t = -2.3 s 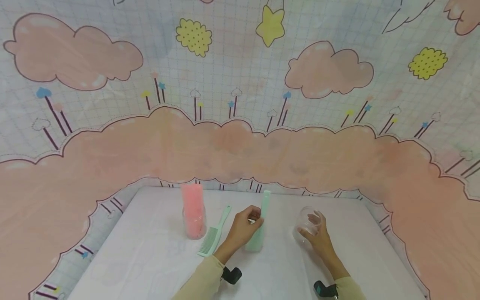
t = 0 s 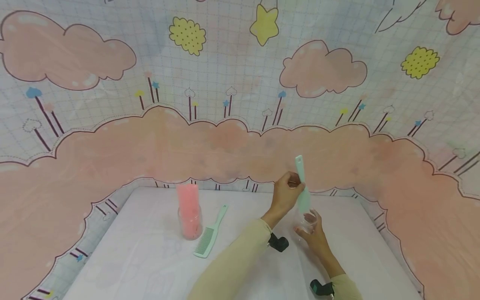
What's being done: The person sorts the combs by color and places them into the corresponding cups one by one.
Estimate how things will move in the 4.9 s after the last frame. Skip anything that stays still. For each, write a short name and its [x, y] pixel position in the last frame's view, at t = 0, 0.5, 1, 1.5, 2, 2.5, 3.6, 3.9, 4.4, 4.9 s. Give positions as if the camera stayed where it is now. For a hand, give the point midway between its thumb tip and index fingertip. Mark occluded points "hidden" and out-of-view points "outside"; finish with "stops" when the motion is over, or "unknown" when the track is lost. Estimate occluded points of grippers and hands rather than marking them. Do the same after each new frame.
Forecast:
mint green comb: [302, 186] [305, 192] [304, 199] [302, 206] stops
left hand: [298, 181] [300, 187] [299, 194] [297, 200] [295, 204] [294, 204] [276, 200] [268, 202] [254, 206] [237, 209]

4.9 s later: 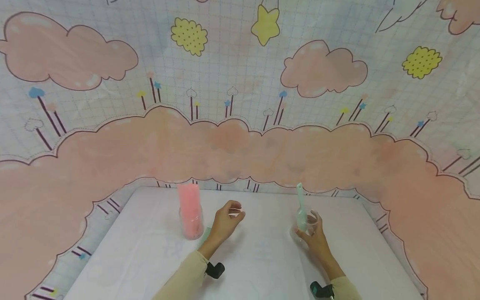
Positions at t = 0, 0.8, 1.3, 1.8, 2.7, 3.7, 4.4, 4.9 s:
mint green wide-tooth comb: [206, 234] [216, 229] [221, 227] [221, 227] [225, 233] [227, 231] [228, 222] [228, 221]
left hand: [238, 209] [227, 214] [228, 217] [225, 220] [230, 225] [235, 225] [237, 212] [236, 212]

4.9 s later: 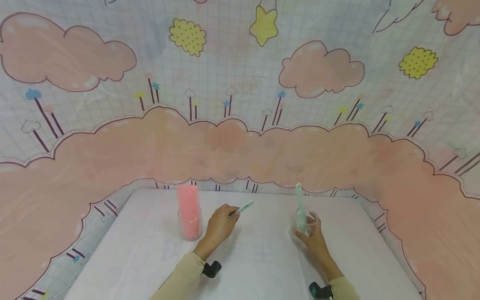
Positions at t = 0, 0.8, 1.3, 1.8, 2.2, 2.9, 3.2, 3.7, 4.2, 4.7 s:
mint green wide-tooth comb: [227, 221] [233, 217] [240, 214] [252, 208] [264, 203] [276, 196] [281, 194] [291, 190] [298, 191] [302, 197]
left hand: [235, 212] [236, 210] [240, 204] [249, 197] [259, 194] [269, 187] [275, 184] [284, 180] [292, 181] [296, 186]

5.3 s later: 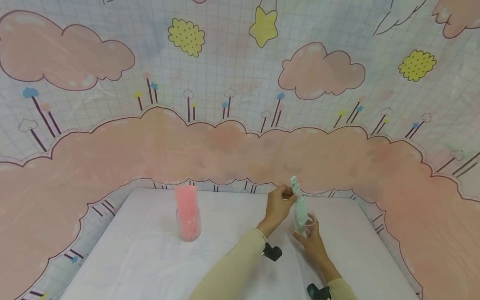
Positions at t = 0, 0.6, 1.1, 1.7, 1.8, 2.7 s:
left hand: [292, 193] [291, 201] [292, 206] [288, 204] [286, 203] [260, 208]

